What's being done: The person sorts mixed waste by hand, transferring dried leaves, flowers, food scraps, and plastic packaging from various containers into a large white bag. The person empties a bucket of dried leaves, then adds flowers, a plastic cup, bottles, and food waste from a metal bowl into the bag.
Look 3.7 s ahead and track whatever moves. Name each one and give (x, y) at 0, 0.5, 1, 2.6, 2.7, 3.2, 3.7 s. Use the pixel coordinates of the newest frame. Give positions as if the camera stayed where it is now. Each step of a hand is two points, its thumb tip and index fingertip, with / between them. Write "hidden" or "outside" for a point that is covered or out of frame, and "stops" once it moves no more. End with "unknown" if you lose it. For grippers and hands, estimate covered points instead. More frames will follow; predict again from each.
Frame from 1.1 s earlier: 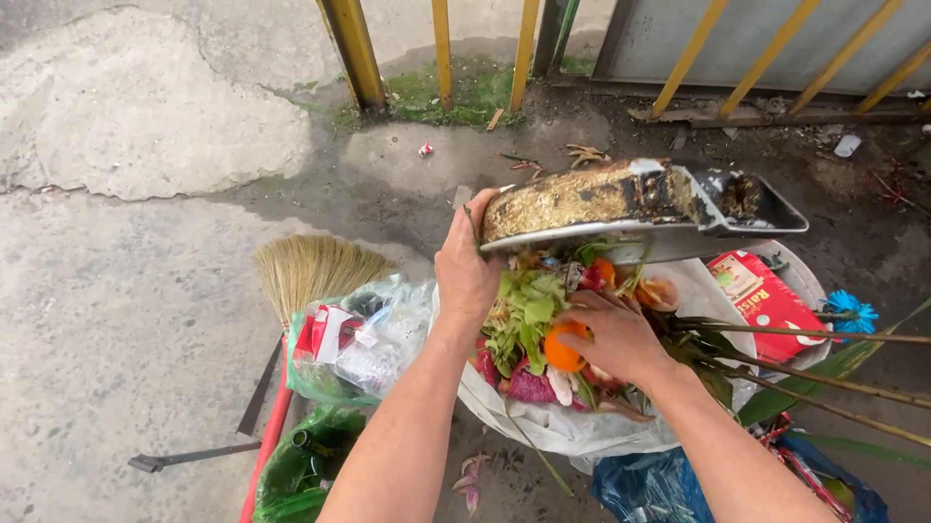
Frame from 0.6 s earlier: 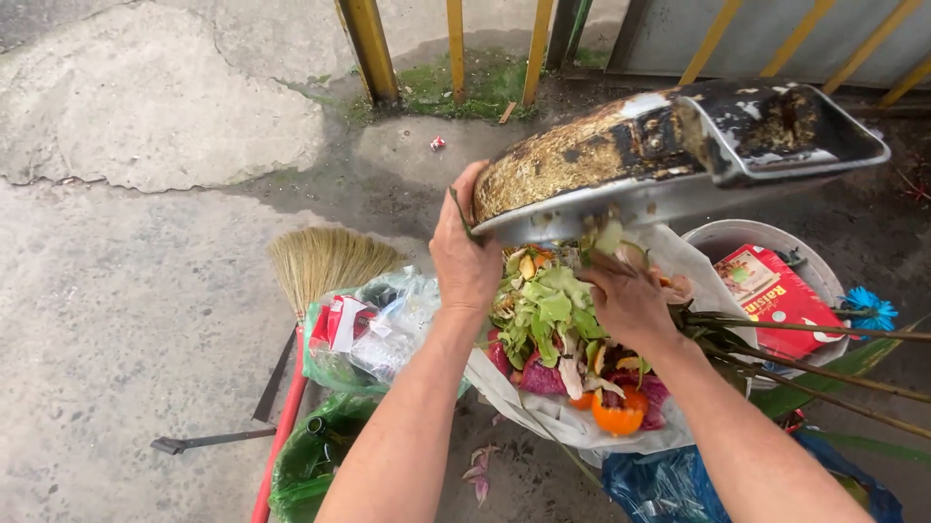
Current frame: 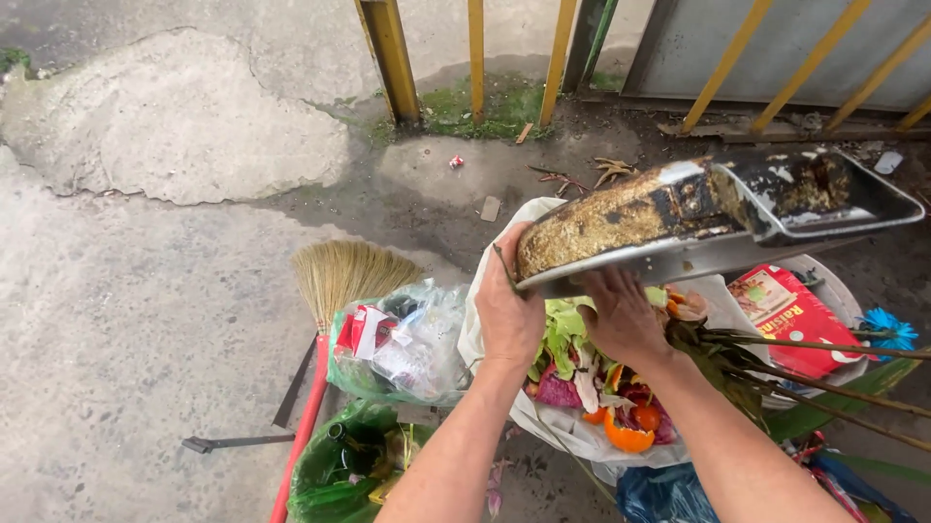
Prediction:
round metal pan with scorched outside: (691, 221) (646, 218) (573, 220) outside outside (538, 513) (535, 515)
vegetable and fruit peel scraps: (585, 349) (596, 379) stops
left hand: (529, 277)/(527, 221) (511, 301)/(505, 255) (488, 313)/(471, 283) outside outside outside outside/(464, 522)
right hand: (580, 303)/(576, 271) (568, 295)/(562, 276) (621, 334)/(622, 329) outside outside outside outside

